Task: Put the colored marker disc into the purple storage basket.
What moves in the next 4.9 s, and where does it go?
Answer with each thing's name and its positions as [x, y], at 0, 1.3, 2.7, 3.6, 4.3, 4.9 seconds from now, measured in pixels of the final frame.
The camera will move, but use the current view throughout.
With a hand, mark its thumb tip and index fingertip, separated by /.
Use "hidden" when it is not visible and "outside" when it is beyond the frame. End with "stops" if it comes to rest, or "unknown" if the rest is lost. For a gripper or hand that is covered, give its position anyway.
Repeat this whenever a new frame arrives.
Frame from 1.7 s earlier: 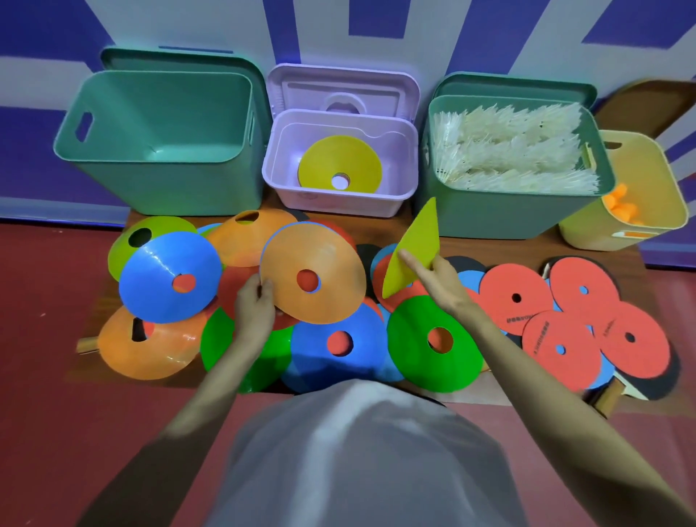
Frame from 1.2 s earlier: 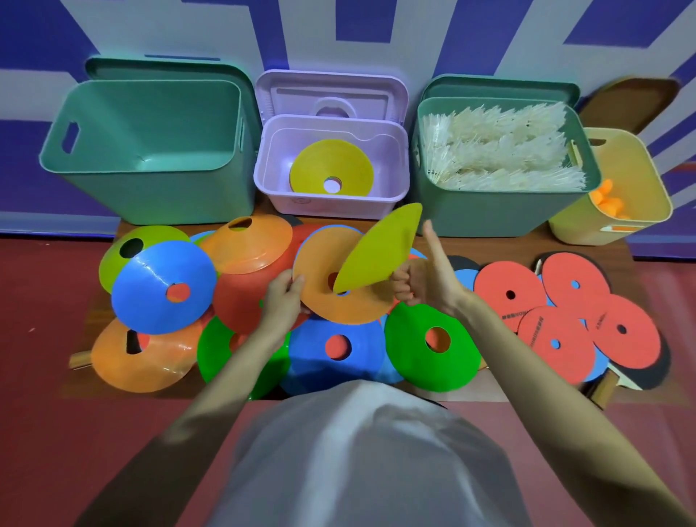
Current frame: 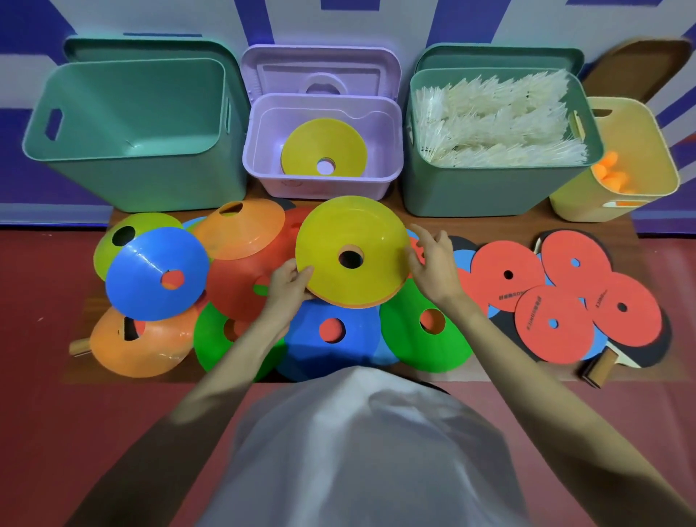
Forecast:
yellow marker disc: [352, 250] [332, 266] hidden hidden hidden hidden
green marker disc: [427, 325] [440, 246] [259, 280] [231, 273] [228, 267] hidden
blue marker disc: [332, 335] [332, 335] [332, 335] [341, 269] [278, 270] [237, 267]
left hand: [311, 267]/[319, 262] [299, 293]/[302, 288] [213, 292]/[218, 301] [188, 285]/[199, 290] [186, 279]/[200, 283] [174, 277]/[179, 283]
right hand: [408, 249]/[411, 227] [419, 300]/[463, 243] [330, 299]/[334, 292] [289, 300]/[354, 271] [300, 276]/[320, 245] [263, 258]/[282, 233]

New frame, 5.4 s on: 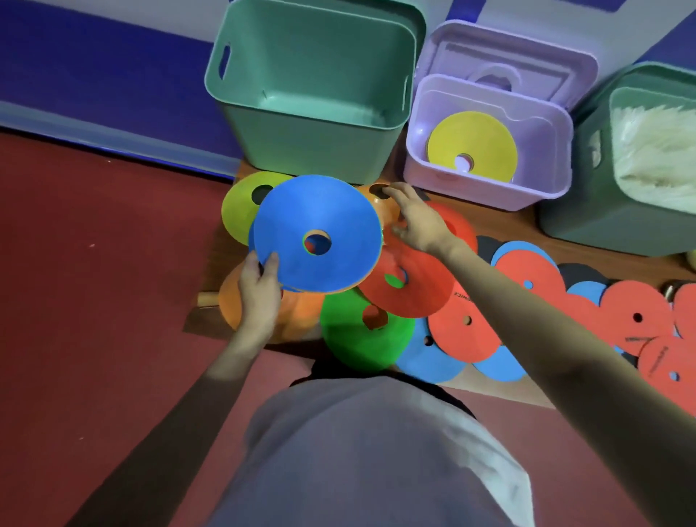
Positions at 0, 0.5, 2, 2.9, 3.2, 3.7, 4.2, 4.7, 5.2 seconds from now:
orange marker disc: [380, 204] [393, 208] [494, 186] [480, 144] [478, 148] stops
red marker disc: [402, 277] [402, 277] [402, 277] [402, 277] [402, 277] [401, 270] [413, 263] [335, 233] [251, 244]
blue marker disc: [257, 241] [257, 241] [257, 241] [257, 241] [257, 241] [257, 241] [257, 241] [257, 241] [315, 242]
left hand: [273, 255]/[278, 248] [276, 250]/[282, 243] [460, 181]/[471, 182] [456, 134]/[449, 144] [438, 142]/[432, 133] [386, 217]/[389, 207] [361, 260]/[349, 252] [280, 253]/[288, 249] [204, 280]/[210, 276]
right hand: [397, 225]/[388, 190] [379, 316]/[390, 295] [545, 195]/[553, 173] [519, 161]/[523, 155] [516, 161]/[521, 142] [453, 279]/[468, 274] [472, 285]/[469, 271] [411, 253]/[404, 259] [336, 259]/[349, 267]

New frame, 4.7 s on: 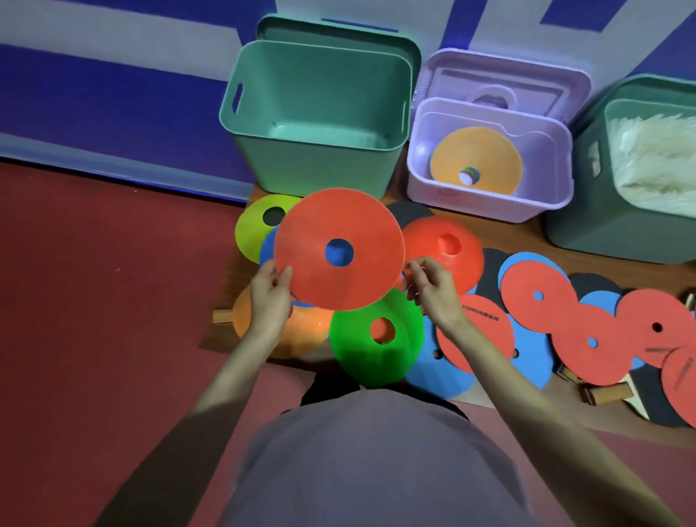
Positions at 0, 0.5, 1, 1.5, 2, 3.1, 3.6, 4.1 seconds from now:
red marker disc: [339, 249] [261, 262] [256, 260] [317, 265] hidden hidden hidden hidden
blue marker disc: [272, 250] [321, 259] [381, 227] [335, 264] [305, 268] [322, 260] [336, 258] hidden
green marker disc: [376, 336] [376, 336] [376, 336] [376, 336] [373, 336] [397, 244] [375, 265] [370, 275]
left hand: [287, 269]/[295, 265] [217, 296]/[222, 293] [215, 292]/[219, 292] [275, 281]/[278, 279] [251, 296]/[258, 293] [272, 276]/[277, 278] [290, 267]/[293, 280] [311, 260]/[328, 262]
right hand: [413, 266]/[407, 272] [342, 274]/[355, 282] [426, 259]/[428, 253] [386, 274]/[386, 267] [375, 311]/[382, 318] [359, 278]/[396, 242] [415, 260]/[418, 269] [410, 271]/[422, 248]

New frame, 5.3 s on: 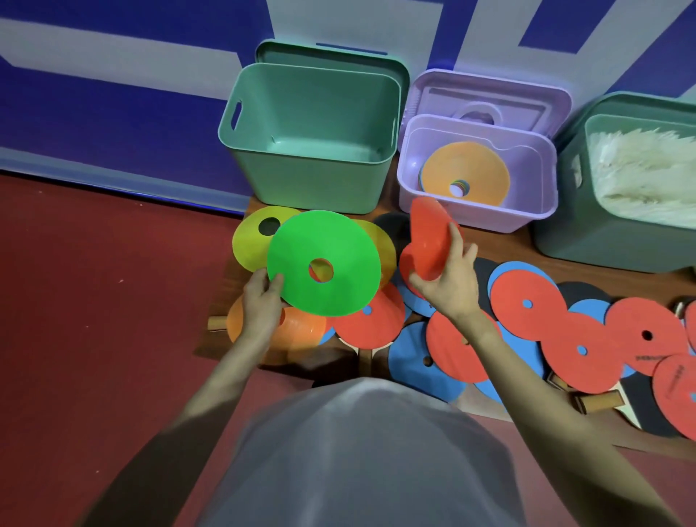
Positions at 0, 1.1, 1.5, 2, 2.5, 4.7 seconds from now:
red marker disc: [428, 236] [332, 280] [262, 276] [249, 278] [270, 280] hidden
yellow marker disc: [371, 250] [371, 250] [350, 256] [358, 247] [315, 236] [225, 297]
orange marker disc: [277, 319] [277, 319] [277, 319] [277, 319] [277, 319] [287, 253]
left hand: [279, 275]/[285, 268] [282, 294]/[291, 291] [217, 303]/[228, 306] [207, 301]/[214, 302] [228, 295]/[236, 298] [192, 328]/[199, 333]
right hand: [406, 273]/[449, 226] [368, 274]/[381, 246] [357, 286]/[358, 251] [326, 283]/[353, 232] [358, 235]/[361, 249] [299, 277]/[306, 256]

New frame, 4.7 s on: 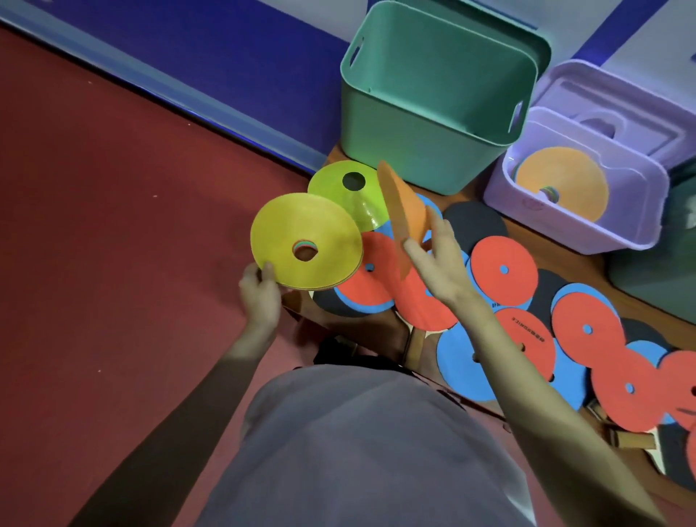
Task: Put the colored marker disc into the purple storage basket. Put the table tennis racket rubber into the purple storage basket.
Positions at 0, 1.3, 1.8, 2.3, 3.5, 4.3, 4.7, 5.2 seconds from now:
orange marker disc: [402, 214] [310, 233] [289, 233] [341, 221] hidden hidden hidden hidden
yellow marker disc: [350, 193] [350, 193] [354, 192] [443, 200] [599, 203] [572, 174] [564, 182] [564, 182]
left hand: [268, 262]/[273, 270] [275, 266]/[281, 266] [257, 271]/[263, 268] [303, 248]/[306, 251] [532, 191]/[543, 204] [533, 163]/[523, 162] [535, 168]/[537, 149] [400, 237]/[404, 225]
right hand: [411, 242]/[412, 222] [385, 204]/[385, 191] [363, 221]/[356, 185] [433, 233]/[455, 195] [630, 219]/[660, 200] [608, 193]/[613, 182] [591, 206]/[601, 184] [470, 272]/[467, 256]

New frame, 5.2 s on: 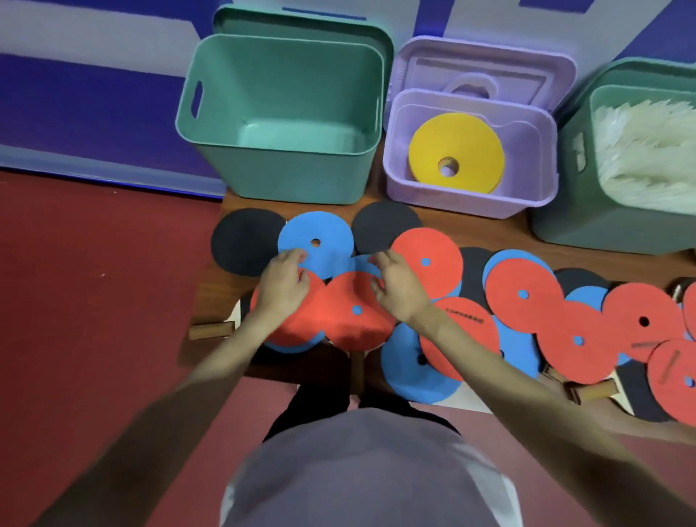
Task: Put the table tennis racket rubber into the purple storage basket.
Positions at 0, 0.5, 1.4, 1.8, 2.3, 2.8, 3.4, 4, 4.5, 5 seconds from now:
round red racket rubber: [291, 309] [290, 306] [292, 297] [288, 283] [286, 278] [329, 284] [388, 303] hidden hidden hidden
round red racket rubber: [357, 311] [357, 311] [357, 311] [355, 310] [354, 311] [369, 285] [396, 306] [391, 300] [389, 293] hidden
round red racket rubber with black lettering: [460, 338] [460, 338] [460, 338] [460, 338] [460, 338] [460, 338] [460, 338] [457, 337] [477, 305] [426, 292]
left hand: [302, 270]/[304, 255] [266, 310]/[262, 283] [265, 297]/[277, 278] [267, 283]/[276, 262] [265, 277]/[274, 256] [302, 263]/[316, 254] [375, 287]/[377, 271] [374, 282]/[380, 269] [370, 275]/[376, 266] [394, 257]/[407, 261]
right hand: [381, 283]/[375, 266] [313, 318]/[323, 286] [383, 321]/[403, 307] [381, 326]/[393, 312] [380, 314]/[387, 312] [409, 294]/[402, 294] [433, 314]/[437, 317] [477, 351]/[503, 359] [511, 320]/[518, 303] [458, 303]/[459, 286]

